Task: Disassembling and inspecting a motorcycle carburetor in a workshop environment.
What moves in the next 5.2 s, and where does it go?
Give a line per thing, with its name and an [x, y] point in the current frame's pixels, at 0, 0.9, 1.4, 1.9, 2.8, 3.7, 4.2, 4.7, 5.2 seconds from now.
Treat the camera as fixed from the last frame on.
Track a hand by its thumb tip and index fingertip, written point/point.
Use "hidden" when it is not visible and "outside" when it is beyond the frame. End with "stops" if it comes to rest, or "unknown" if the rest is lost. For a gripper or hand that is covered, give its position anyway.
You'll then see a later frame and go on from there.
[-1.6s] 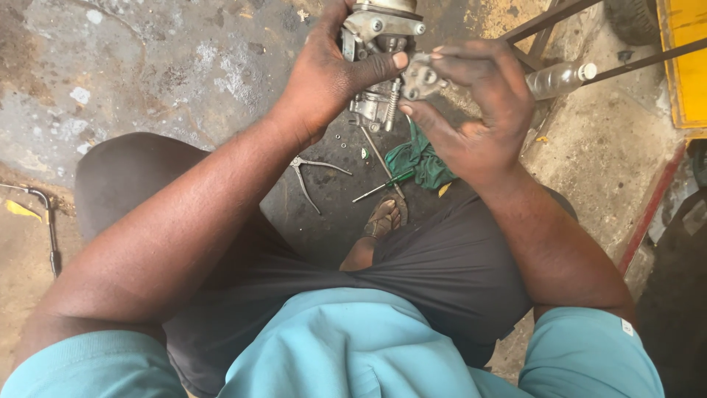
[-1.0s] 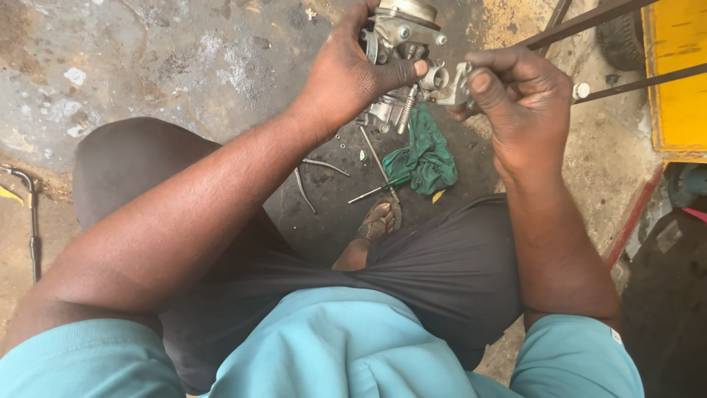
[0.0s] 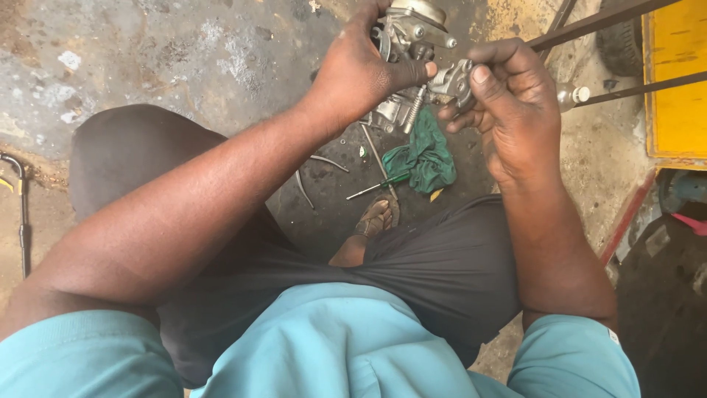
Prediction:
silver metal carburetor body: [410, 61] [407, 56] [407, 53] [408, 45] [419, 35] [419, 32] [415, 30] [417, 30] [420, 34]
small metal throttle cam plate: [456, 83] [452, 68] [448, 73] [451, 83] [462, 88] [466, 81] [461, 84] [461, 83] [470, 86]
left hand: [431, 72]/[402, 10] [429, 66]/[394, 6] [429, 63]/[397, 2] [428, 65]/outside [438, 61]/outside [426, 63]/outside [424, 64]/outside [419, 64]/outside [428, 67]/outside
right hand: [478, 71]/[473, 57] [474, 73]/[473, 69] [457, 82]/[478, 37] [468, 91]/[475, 81] [466, 94]/[478, 81] [446, 108]/[488, 64] [442, 104]/[482, 74] [446, 104]/[464, 88] [463, 100]/[475, 92]

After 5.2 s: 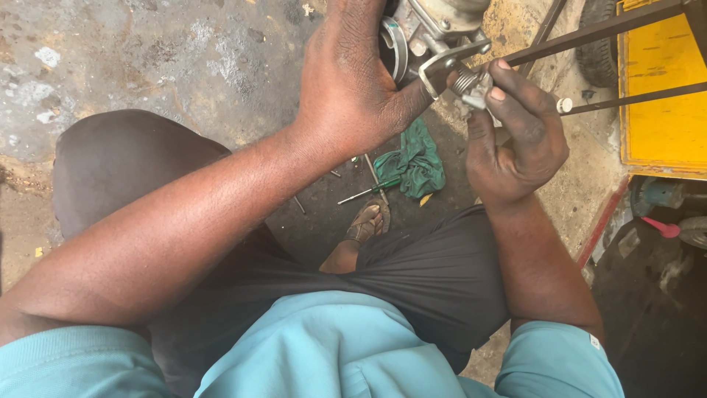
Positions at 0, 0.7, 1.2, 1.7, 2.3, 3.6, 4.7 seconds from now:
silver metal carburetor body: [433, 35] [434, 38] [413, 65] [404, 74] [398, 73] [421, 38] [424, 41]
small metal throttle cam plate: [478, 92] [473, 100] [454, 108] [441, 108] [436, 108] [457, 95] [463, 82]
left hand: [438, 70]/outside [445, 69]/outside [432, 86]/[403, 3] [422, 97]/[396, 29] [416, 98]/[394, 20] [432, 71]/outside [426, 82]/[389, 1]
right hand: [469, 105]/[485, 100] [467, 102]/[462, 112] [448, 137]/[467, 101] [436, 143]/[451, 99] [434, 141]/[448, 99] [434, 120]/[469, 80] [470, 81]/[475, 76]

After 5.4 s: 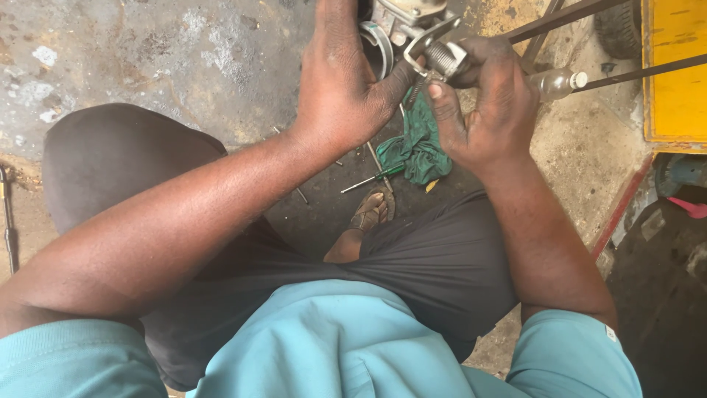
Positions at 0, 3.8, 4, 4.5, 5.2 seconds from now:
silver metal carburetor body: [407, 24] [367, 39] [373, 46] [373, 59] [391, 62]
small metal throttle cam plate: [452, 62] [429, 31] [436, 29] [431, 38] [457, 45]
left hand: [407, 60]/outside [362, 0]/[369, 18] [373, 9]/[368, 24] [394, 24]/[380, 22] [413, 32]/[404, 28]
right hand: [432, 77]/[461, 41] [461, 40]/[477, 24] [461, 51]/[470, 39] [445, 62]/[456, 43] [458, 72]/[478, 39]

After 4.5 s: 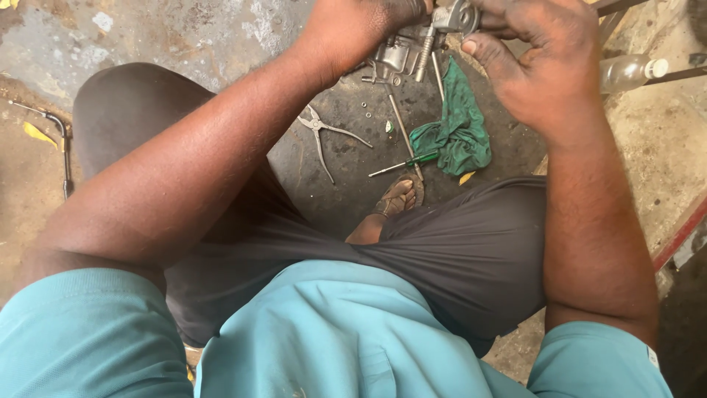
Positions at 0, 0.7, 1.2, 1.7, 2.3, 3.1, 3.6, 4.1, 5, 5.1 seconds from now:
silver metal carburetor body: [403, 44] [420, 45] [418, 42] [423, 44] [421, 47] [421, 47] [423, 49] [425, 50] [420, 39] [422, 23]
small metal throttle cam plate: [461, 17] [487, 23] [479, 26] [513, 19] [503, 19] [503, 24] [492, 29] [486, 29] stops
left hand: [425, 8]/[411, 8] [444, 13]/[435, 11] [438, 16]/[427, 3] [438, 16]/[425, 3] [440, 17]/[427, 3] [444, 20]/[426, 3] [445, 22]/[433, 7] [444, 20]/[434, 2] [444, 19]/outside [443, 28]/[418, 2]
right hand: [474, 42]/[486, 21] [487, 51]/[508, 16] [478, 47]/[493, 7] [526, 36]/outside [504, 48]/[526, 15] [526, 36]/outside [519, 33]/[509, 6] [510, 38]/[504, 4] [470, 52]/[495, 7] [473, 52]/[498, 7]

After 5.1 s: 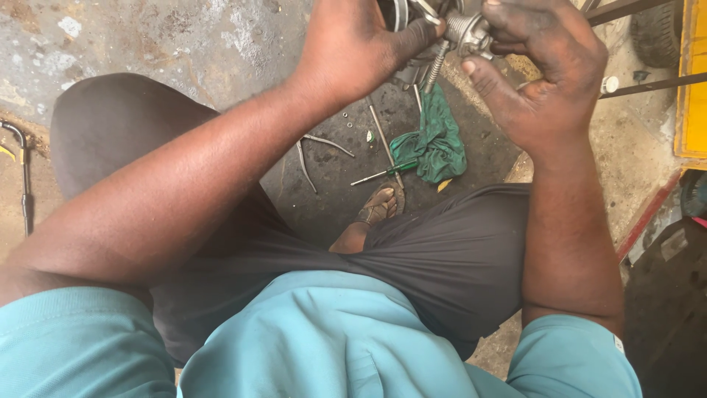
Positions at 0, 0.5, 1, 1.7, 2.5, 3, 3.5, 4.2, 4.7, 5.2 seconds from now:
silver metal carburetor body: [418, 28] [438, 23] [453, 27] [427, 29] [411, 61] [407, 62] [409, 60] stops
small metal throttle cam plate: [476, 35] [481, 48] [472, 87] [462, 67] [454, 69] [446, 63] [502, 61] [498, 54] [506, 63] [492, 73]
left hand: [439, 33]/[413, 7] [446, 50]/outside [429, 60]/outside [452, 81]/outside [441, 39]/outside [438, 23]/[443, 27] [440, 29]/[430, 4] [443, 29]/[426, 10] [443, 30]/[416, 1] [444, 31]/[425, 1]
right hand: [468, 57]/[494, 14] [473, 67]/[502, 33] [494, 61]/[486, 52] [449, 73]/[471, 48] [435, 107]/[474, 36] [434, 101]/[473, 43] [494, 82]/[520, 42] [525, 58]/[517, 61] [531, 52]/[527, 47] [517, 56]/[526, 38]

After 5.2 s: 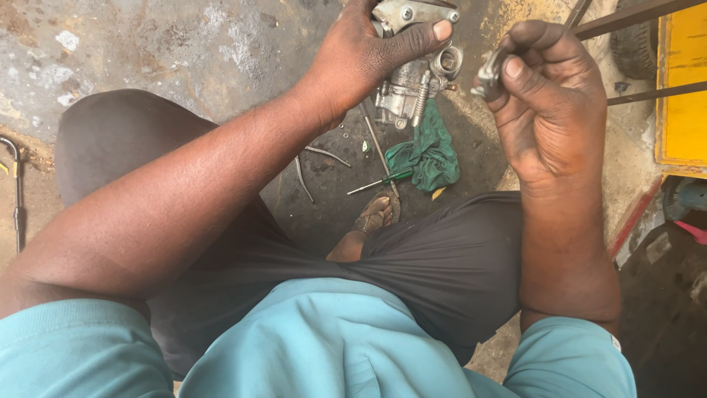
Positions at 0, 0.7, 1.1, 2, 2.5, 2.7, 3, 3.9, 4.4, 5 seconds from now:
silver metal carburetor body: [411, 61] [414, 64] [411, 61] [414, 67] [414, 67] [414, 69] [415, 68] [407, 69] [407, 74] [422, 76]
small metal throttle cam plate: [489, 75] [470, 76] [484, 73] [494, 57] [483, 67] [473, 66] [470, 63] [450, 77] [447, 86] [454, 108]
left hand: [443, 35]/[424, 7] [446, 39]/[426, 4] [440, 37]/[415, 9] [445, 47]/[414, 5] [444, 47]/[414, 7] [445, 49]/[415, 10] [444, 48]/[414, 11] [439, 47]/[401, 12] [446, 66]/[399, 14] [450, 95]/[430, 24]
right hand: [513, 59]/[521, 42] [482, 76]/[490, 57] [497, 76]/[504, 69] [511, 72]/[508, 50] [506, 64]/[501, 55] [497, 65]/[485, 55] [496, 61]/[480, 61] [473, 67]/[466, 67] [462, 76]/[462, 70] [456, 121]/[462, 76]

